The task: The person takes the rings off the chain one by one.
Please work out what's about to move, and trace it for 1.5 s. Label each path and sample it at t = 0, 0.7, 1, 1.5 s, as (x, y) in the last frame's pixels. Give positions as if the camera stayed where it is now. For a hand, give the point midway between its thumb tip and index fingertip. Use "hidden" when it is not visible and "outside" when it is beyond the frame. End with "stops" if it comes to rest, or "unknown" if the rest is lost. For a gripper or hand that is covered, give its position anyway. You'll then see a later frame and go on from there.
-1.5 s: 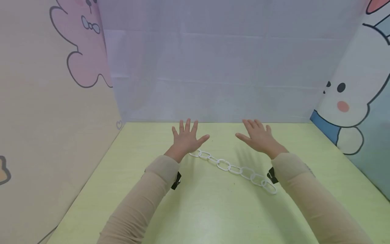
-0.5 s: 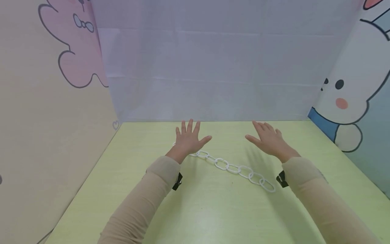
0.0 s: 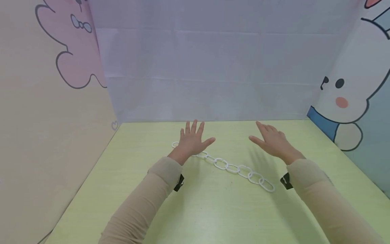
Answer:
right hand: (253, 129) (259, 134) (261, 136) unknown

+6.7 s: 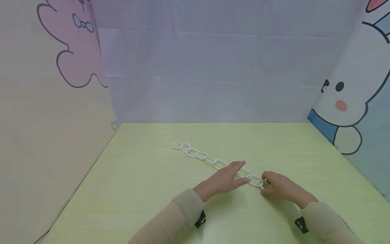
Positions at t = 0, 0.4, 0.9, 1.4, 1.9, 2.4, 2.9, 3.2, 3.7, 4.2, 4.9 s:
white plastic ring chain: (216, 163) (216, 163) (216, 163) (215, 163) (214, 163) (210, 161) (209, 160) (209, 159) (206, 158) stops
white oval plastic ring: (264, 186) (265, 184) (266, 182) (262, 176) (255, 169) (249, 161) (244, 158) (242, 156) (240, 154) (242, 153) (239, 156)
left hand: (246, 170) (249, 173) (250, 173) (250, 169) (247, 164) (241, 160) (238, 161) (238, 162) (235, 161) (233, 161) (232, 159)
right hand: (261, 187) (262, 187) (264, 184) (261, 179) (256, 170) (251, 163) (246, 159) (244, 157) (243, 155) (245, 155) (241, 157)

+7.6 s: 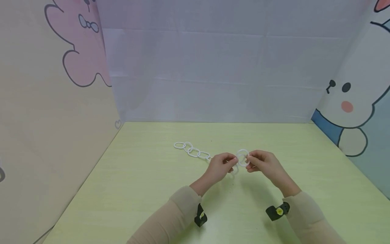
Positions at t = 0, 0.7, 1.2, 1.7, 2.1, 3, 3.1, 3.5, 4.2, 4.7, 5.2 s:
white oval plastic ring: (243, 158) (249, 154) (254, 153) (259, 153) (261, 154) (263, 155) (264, 156) (265, 157) (268, 160) (269, 164) (270, 168)
right hand: (246, 158) (251, 155) (257, 153) (262, 153) (264, 154) (266, 156) (266, 156) (268, 157) (271, 160) (272, 163) (272, 168)

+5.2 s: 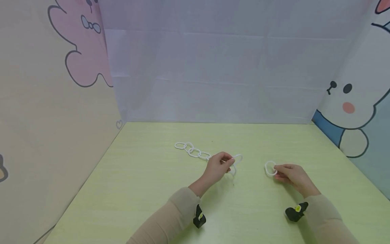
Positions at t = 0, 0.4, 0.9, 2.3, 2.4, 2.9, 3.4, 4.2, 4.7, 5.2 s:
right hand: (272, 169) (273, 171) (274, 172) (276, 169) (276, 169) (277, 164) (275, 159) (267, 153) (262, 151) (257, 153)

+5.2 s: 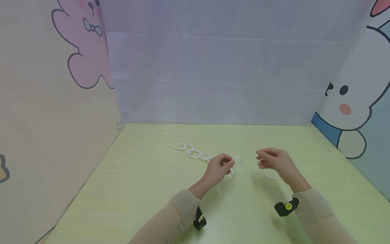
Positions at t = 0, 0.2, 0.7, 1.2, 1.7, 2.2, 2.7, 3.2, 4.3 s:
right hand: (256, 153) (255, 153) (250, 154) (247, 155) (244, 157) (241, 159) (240, 161) (242, 160) (244, 157)

